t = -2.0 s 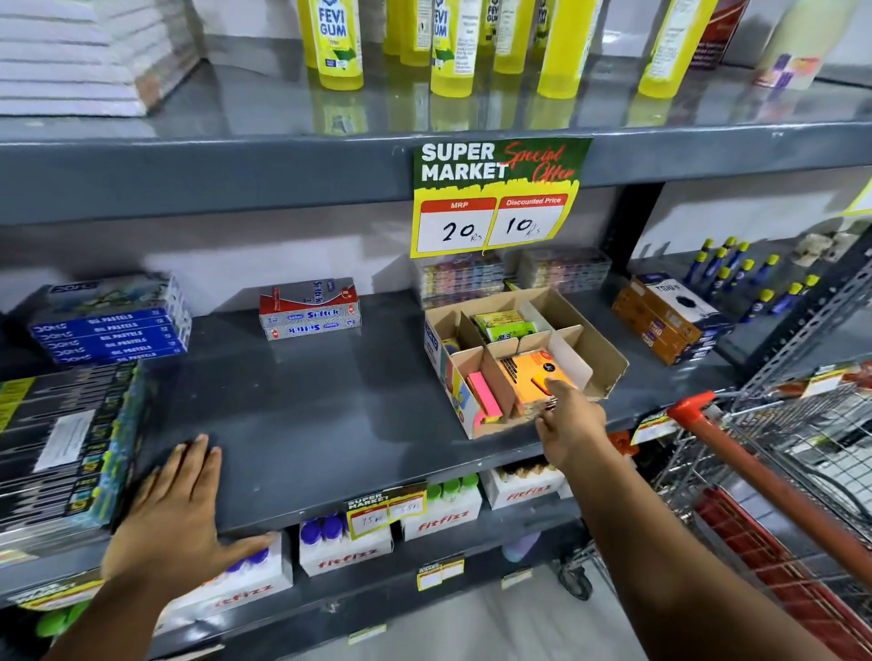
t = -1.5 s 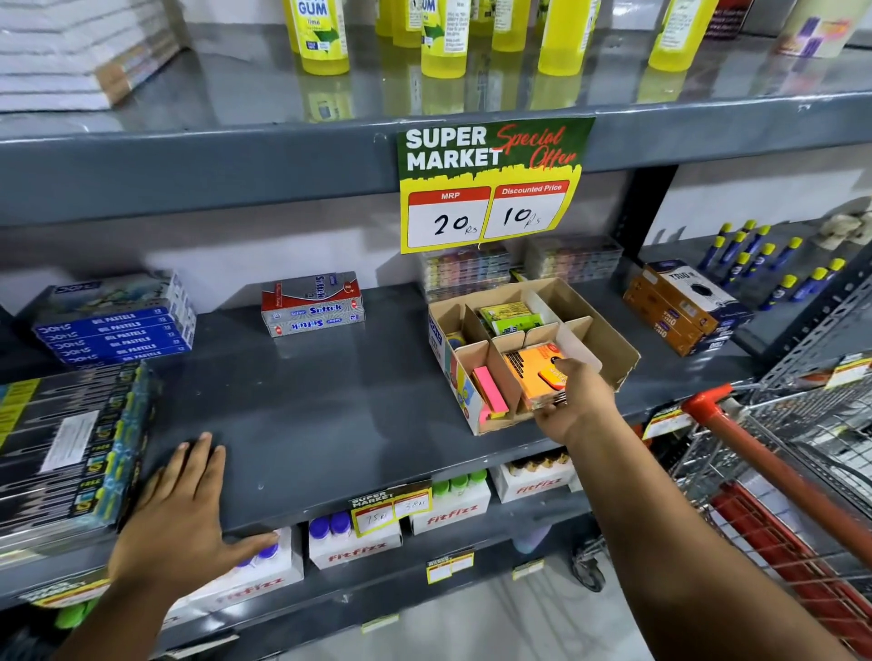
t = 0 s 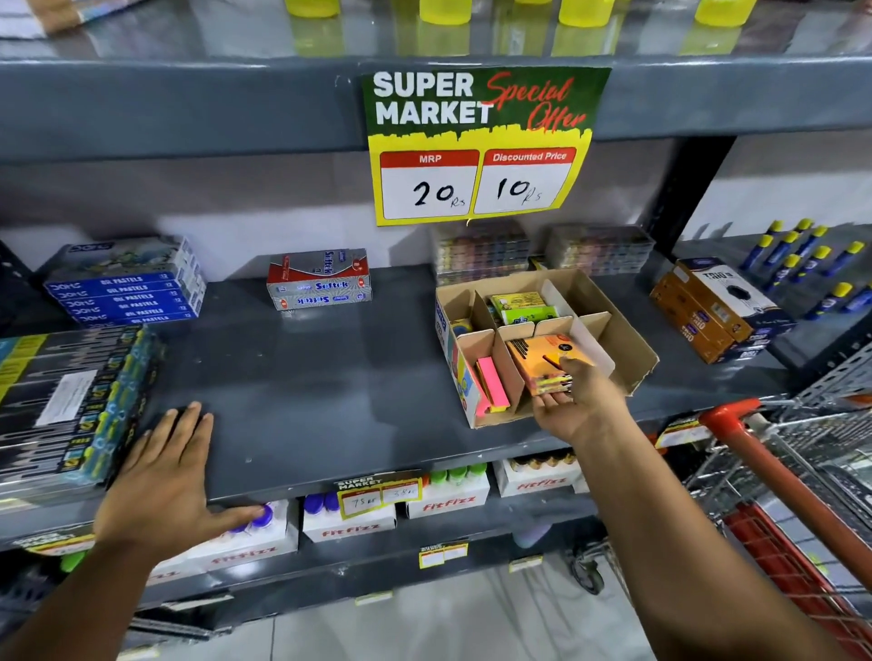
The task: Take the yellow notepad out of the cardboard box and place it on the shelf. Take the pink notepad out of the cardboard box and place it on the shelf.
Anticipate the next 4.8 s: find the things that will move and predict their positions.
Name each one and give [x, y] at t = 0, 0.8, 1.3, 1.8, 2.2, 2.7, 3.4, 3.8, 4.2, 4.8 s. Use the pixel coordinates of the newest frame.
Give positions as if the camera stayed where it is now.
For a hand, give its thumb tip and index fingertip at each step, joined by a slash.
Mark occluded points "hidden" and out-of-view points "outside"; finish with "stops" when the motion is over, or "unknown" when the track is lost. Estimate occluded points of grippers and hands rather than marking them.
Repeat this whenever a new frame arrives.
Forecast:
orange notepad: [548, 358] [513, 299] [365, 399] [363, 407] [365, 407] [361, 409] [264, 442] [271, 445] stops
pink notepad: hidden hidden hidden hidden hidden hidden [368, 398] [340, 412] [326, 371] [308, 353]
left hand: [262, 506]/[203, 426] [257, 509]/[206, 425] [254, 510]/[205, 419] [256, 509]/[204, 416] [256, 507]/[204, 415] [251, 509]/[195, 411] [237, 511]/[193, 416] [248, 506]/[194, 415] [249, 506]/[191, 409] [245, 501]/[194, 407]
right hand: [551, 361]/[550, 368] [520, 306]/[520, 309] [377, 393]/[378, 392] [379, 395]/[375, 400] [381, 390]/[392, 378] [369, 448]/[353, 350] [263, 480]/[244, 378] [349, 452]/[323, 353] [353, 398]/[328, 303] [348, 374]/[327, 309]

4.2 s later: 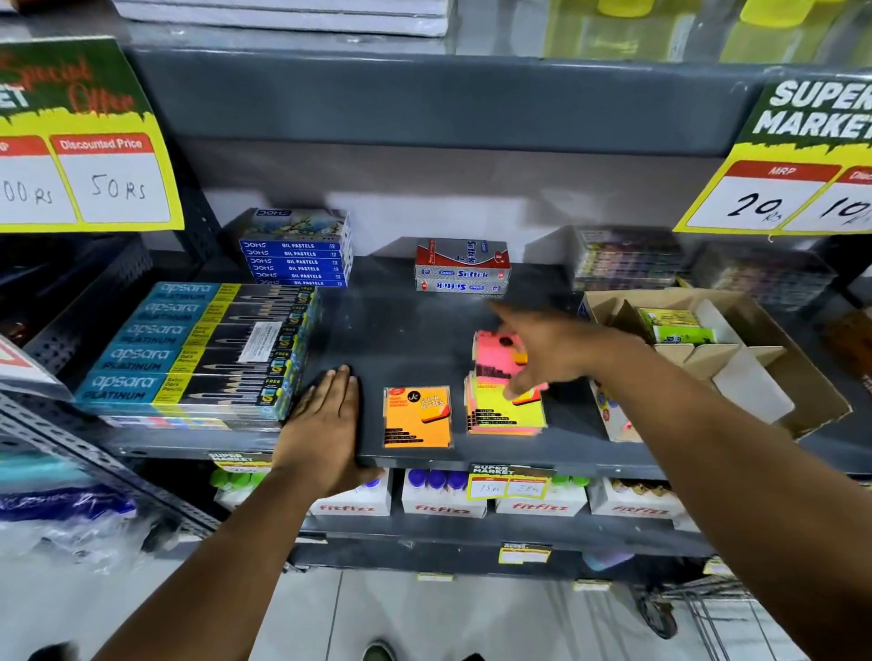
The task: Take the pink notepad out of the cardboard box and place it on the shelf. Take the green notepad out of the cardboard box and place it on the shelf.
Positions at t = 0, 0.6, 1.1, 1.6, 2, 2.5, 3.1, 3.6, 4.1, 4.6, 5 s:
pink notepad: [501, 358] [485, 338] [461, 337] [461, 337] [461, 337] [461, 337] hidden hidden hidden hidden hidden
yellow-green notepad: [505, 405] [505, 405] [499, 398] [411, 342] [414, 345] [414, 345] [414, 345] [414, 345] [414, 345] hidden hidden
pink notepad: hidden hidden hidden [497, 404] [497, 404] [495, 350] [487, 337] [464, 345] stops
yellow-green notepad: hidden hidden hidden hidden hidden [502, 405] [502, 405] [495, 405] [473, 364] [410, 342] [409, 341]
right hand: [504, 388]/[487, 292] [486, 362]/[471, 296] [510, 430]/[476, 338] [414, 372]/[399, 298] [461, 395]/[445, 319] [509, 397]/[485, 307] [502, 366]/[484, 296] [497, 442]/[472, 347] [472, 400]/[453, 310] [418, 364]/[403, 294] [412, 366]/[399, 293]

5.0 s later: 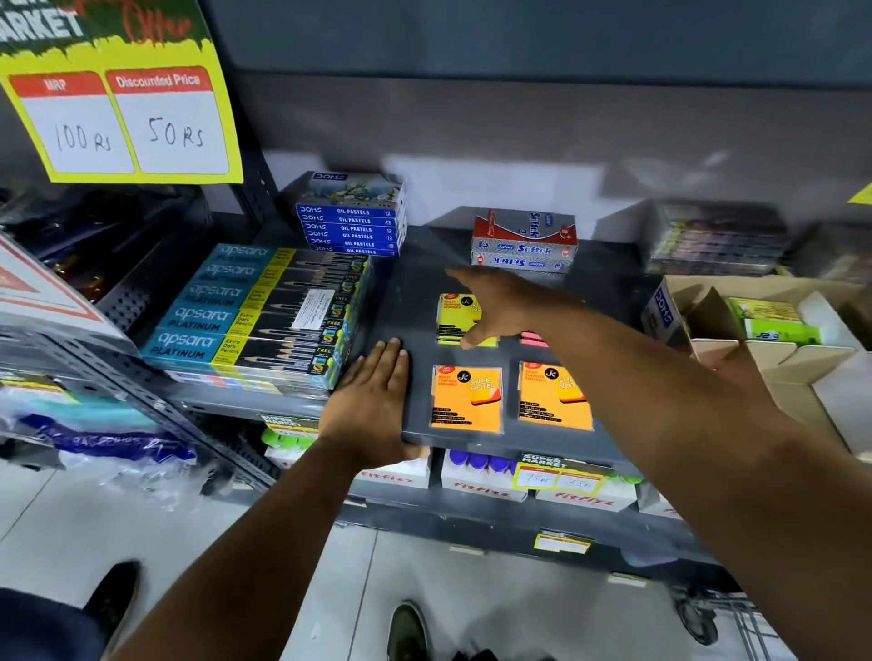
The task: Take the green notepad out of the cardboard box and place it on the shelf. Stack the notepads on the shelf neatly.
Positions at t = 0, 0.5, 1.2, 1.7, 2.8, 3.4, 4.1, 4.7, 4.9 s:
pink notepad: [531, 337] [531, 337] [531, 337] [531, 337] [517, 296] [453, 308] [455, 304] [462, 388] [463, 388]
yellow-green notepad: [465, 319] [462, 323] [462, 323] [462, 323] [462, 323] [462, 323] [456, 336] hidden hidden
orange notepad: [553, 395] [547, 394] [459, 402] [453, 413] stops
right hand: [464, 344]/[454, 266] [547, 428]/[527, 335] [464, 433]/[443, 344] [459, 351]/[456, 266] [524, 328]/[510, 263] [470, 339]/[464, 302] [471, 350]/[461, 293] [471, 432]/[466, 368] [468, 437]/[463, 365]

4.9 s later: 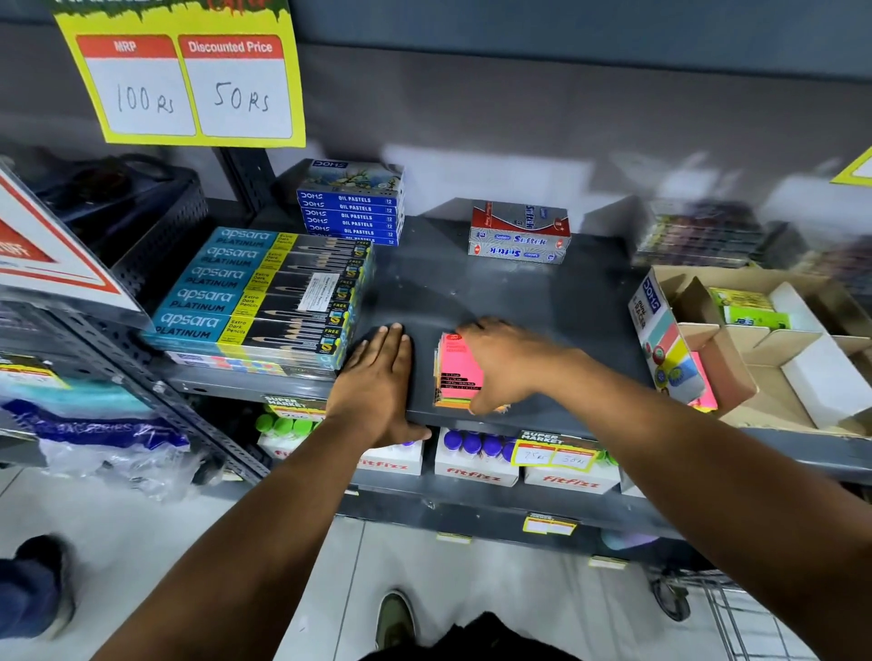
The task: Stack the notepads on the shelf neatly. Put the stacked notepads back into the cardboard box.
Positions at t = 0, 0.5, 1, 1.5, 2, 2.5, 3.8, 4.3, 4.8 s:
pink notepad: [469, 367] [474, 367] [475, 368] [474, 367] [464, 364] [468, 367] [470, 382] [474, 391] [551, 364]
left hand: [433, 432]/[402, 328] [437, 433]/[405, 329] [456, 429]/[416, 337] [469, 433]/[439, 355] [469, 440]/[446, 364] [454, 420]/[447, 359] [440, 398]/[464, 398] [437, 396]/[465, 395] [448, 371]/[441, 361]
right hand: [472, 415]/[465, 348] [462, 349]/[500, 299] [510, 367]/[515, 371] [507, 359]/[508, 370] [484, 361]/[480, 368] [485, 368]/[483, 372] [483, 400]/[470, 403] [485, 405]/[481, 413] [563, 383]/[560, 389]

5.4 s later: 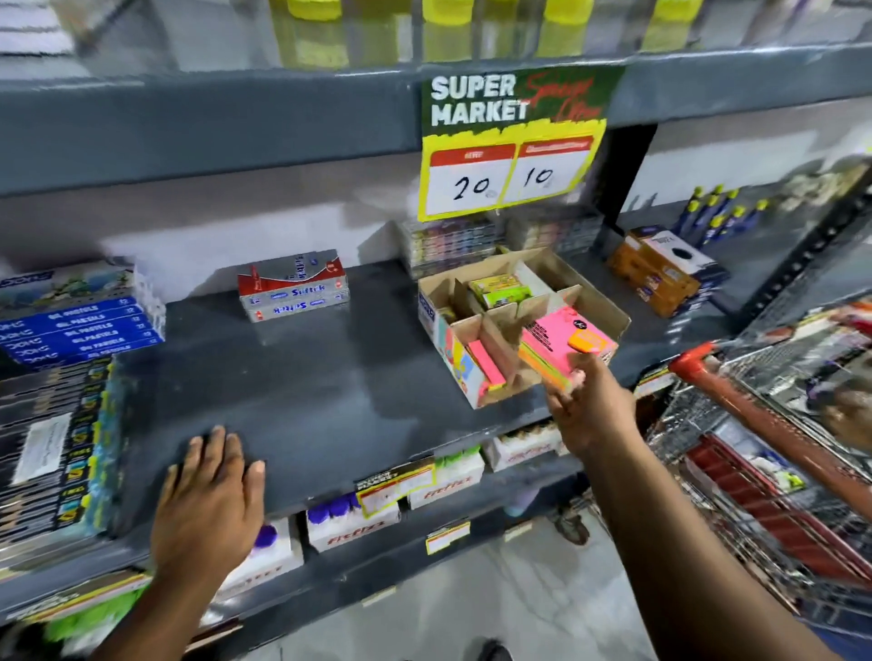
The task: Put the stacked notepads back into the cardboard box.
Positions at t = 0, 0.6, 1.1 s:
pink notepad: [567, 342] [541, 342] [536, 341]
right hand: [562, 356]/[567, 364] [535, 352]/[543, 368] [539, 358]/[538, 364]

